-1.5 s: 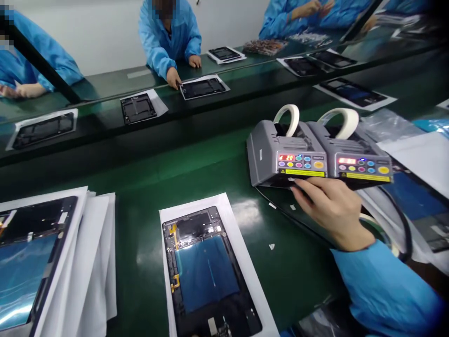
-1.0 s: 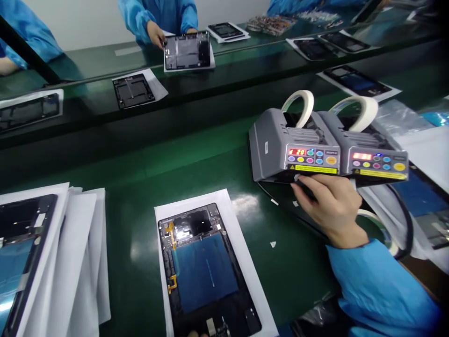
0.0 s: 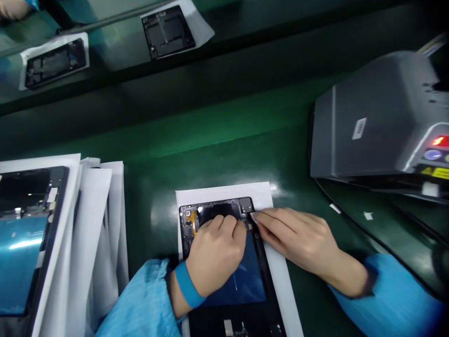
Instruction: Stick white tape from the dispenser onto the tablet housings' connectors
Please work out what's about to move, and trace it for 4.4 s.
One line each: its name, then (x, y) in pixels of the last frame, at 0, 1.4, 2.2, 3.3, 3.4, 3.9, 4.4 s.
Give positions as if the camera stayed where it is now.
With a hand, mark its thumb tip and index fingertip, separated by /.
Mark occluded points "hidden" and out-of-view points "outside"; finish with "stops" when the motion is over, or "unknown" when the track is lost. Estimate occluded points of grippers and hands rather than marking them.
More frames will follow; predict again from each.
short piece of white tape: (250, 216) (247, 217) (249, 217) (244, 230) hidden hidden hidden
long strip of white tape: hidden hidden hidden (278, 251) (217, 235) (190, 215) (191, 215)
left hand: (239, 231)/(239, 232) (243, 226)/(242, 234) (241, 227)/(245, 221) (202, 253)/(196, 228) (204, 250)/(194, 220) stops
right hand: (260, 219)/(256, 217) (257, 221)/(252, 218) (262, 247)/(253, 227) (263, 252)/(257, 246) (230, 237)/(225, 233) (195, 215)/(192, 212) (193, 216)/(192, 213)

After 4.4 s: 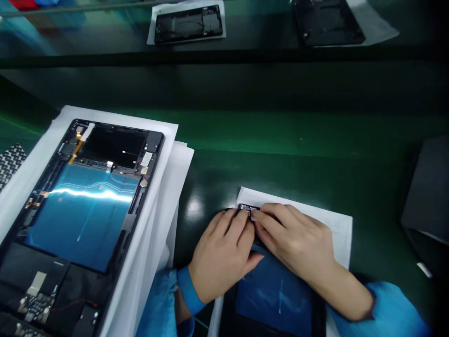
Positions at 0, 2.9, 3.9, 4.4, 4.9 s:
tablet housing on white sheet: hidden (349, 315) (298, 286) stops
long strip of white tape: hidden hidden outside (283, 210) (279, 211)
left hand: (261, 254)/(254, 223) outside/(354, 283) (286, 264)/(285, 234) (280, 257)/(272, 221) (279, 256)/(272, 221)
right hand: (260, 217)/(256, 214) outside/(443, 279) outside (282, 213)/(277, 210) (280, 214)/(279, 210)

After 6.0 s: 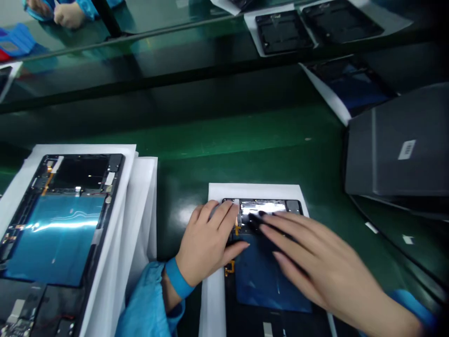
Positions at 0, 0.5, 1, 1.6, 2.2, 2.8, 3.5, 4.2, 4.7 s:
tablet housing on white sheet: (353, 84) (353, 84) (353, 84) (353, 84) (353, 84) (353, 84) (353, 84) (353, 84) (275, 99)
short piece of white tape: outside outside (339, 240) (313, 235) (303, 237) (305, 217) (299, 215) (297, 217) (301, 227)
left hand: (251, 243)/(242, 206) (250, 220)/(251, 196) (282, 239)/(275, 225) (301, 222)/(296, 228) (299, 222)/(295, 231) (298, 222)/(295, 231) (296, 222)/(292, 232) (292, 223)/(292, 226) (251, 260)/(255, 255)
right hand: (283, 256)/(262, 233) outside (363, 247)/(357, 241) (323, 233)/(313, 218) (313, 236)/(304, 217) (316, 218)/(311, 209) (312, 217)/(306, 215) (308, 232)/(303, 229) (287, 148)/(296, 135)

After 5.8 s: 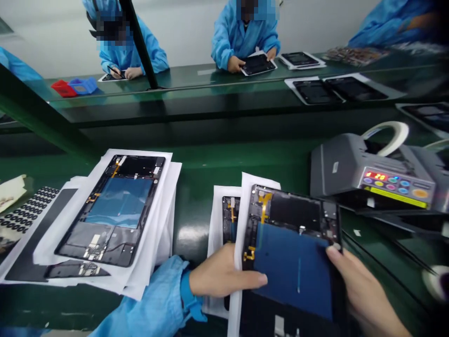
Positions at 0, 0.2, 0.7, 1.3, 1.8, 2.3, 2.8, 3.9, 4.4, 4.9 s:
tablet housing on white sheet: (293, 271) (278, 261) (265, 254) stops
short piece of white tape: (371, 202) (371, 202) (371, 202) (378, 199) (296, 217) (311, 217) (300, 220) (293, 224) (291, 231) (289, 215)
left hand: (270, 276)/(275, 264) (248, 241)/(244, 245) (241, 233)/(239, 219) (229, 252)/(229, 232) (287, 236)/(282, 236) (284, 216)/(281, 220) (288, 216)/(283, 221) (289, 217)/(285, 222) (285, 223)/(285, 215) (281, 226)/(284, 217)
right hand: (320, 240)/(306, 241) (304, 243)/(290, 241) (287, 230)/(284, 209) (380, 210)/(379, 201) (301, 220)/(295, 215) (319, 221)/(305, 217) (308, 221)/(294, 214) (298, 226)/(288, 215) (296, 232)/(288, 218) (296, 218)/(291, 211)

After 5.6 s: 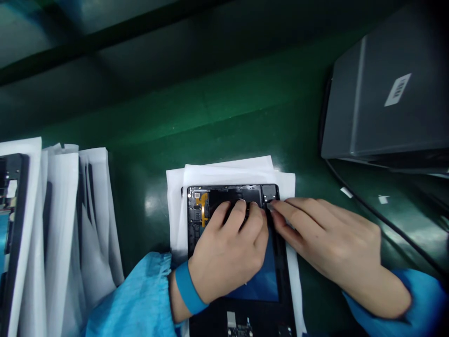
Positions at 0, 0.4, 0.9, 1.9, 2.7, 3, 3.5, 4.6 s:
long strip of white tape: hidden hidden outside hidden (197, 205) (195, 210) hidden hidden
left hand: (259, 235)/(264, 212) (254, 230)/(264, 210) (252, 220)/(274, 205) (215, 269)/(210, 233) (209, 237)/(207, 212) (207, 237)/(205, 214) (198, 229)/(202, 207) (200, 226)/(202, 204)
right hand: (276, 212)/(275, 208) (281, 220)/(268, 206) (431, 252)/outside unknown

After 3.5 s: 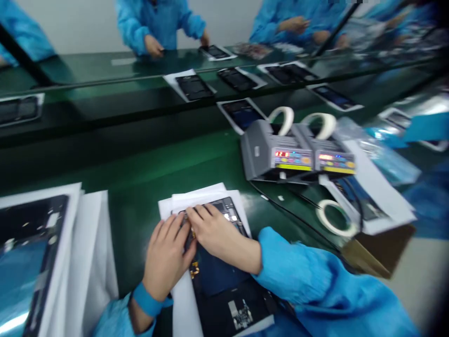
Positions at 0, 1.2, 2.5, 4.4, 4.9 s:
tablet housing on white sheet: (356, 197) (359, 184) (402, 169) hidden (329, 250)
left hand: (191, 239)/(192, 223) (193, 235)/(192, 219) (193, 235)/(190, 219) (301, 280)/(267, 219) (308, 295)/(305, 251)
right hand: (196, 231)/(189, 220) (386, 142)/(392, 141) (429, 160)/(435, 162) unknown

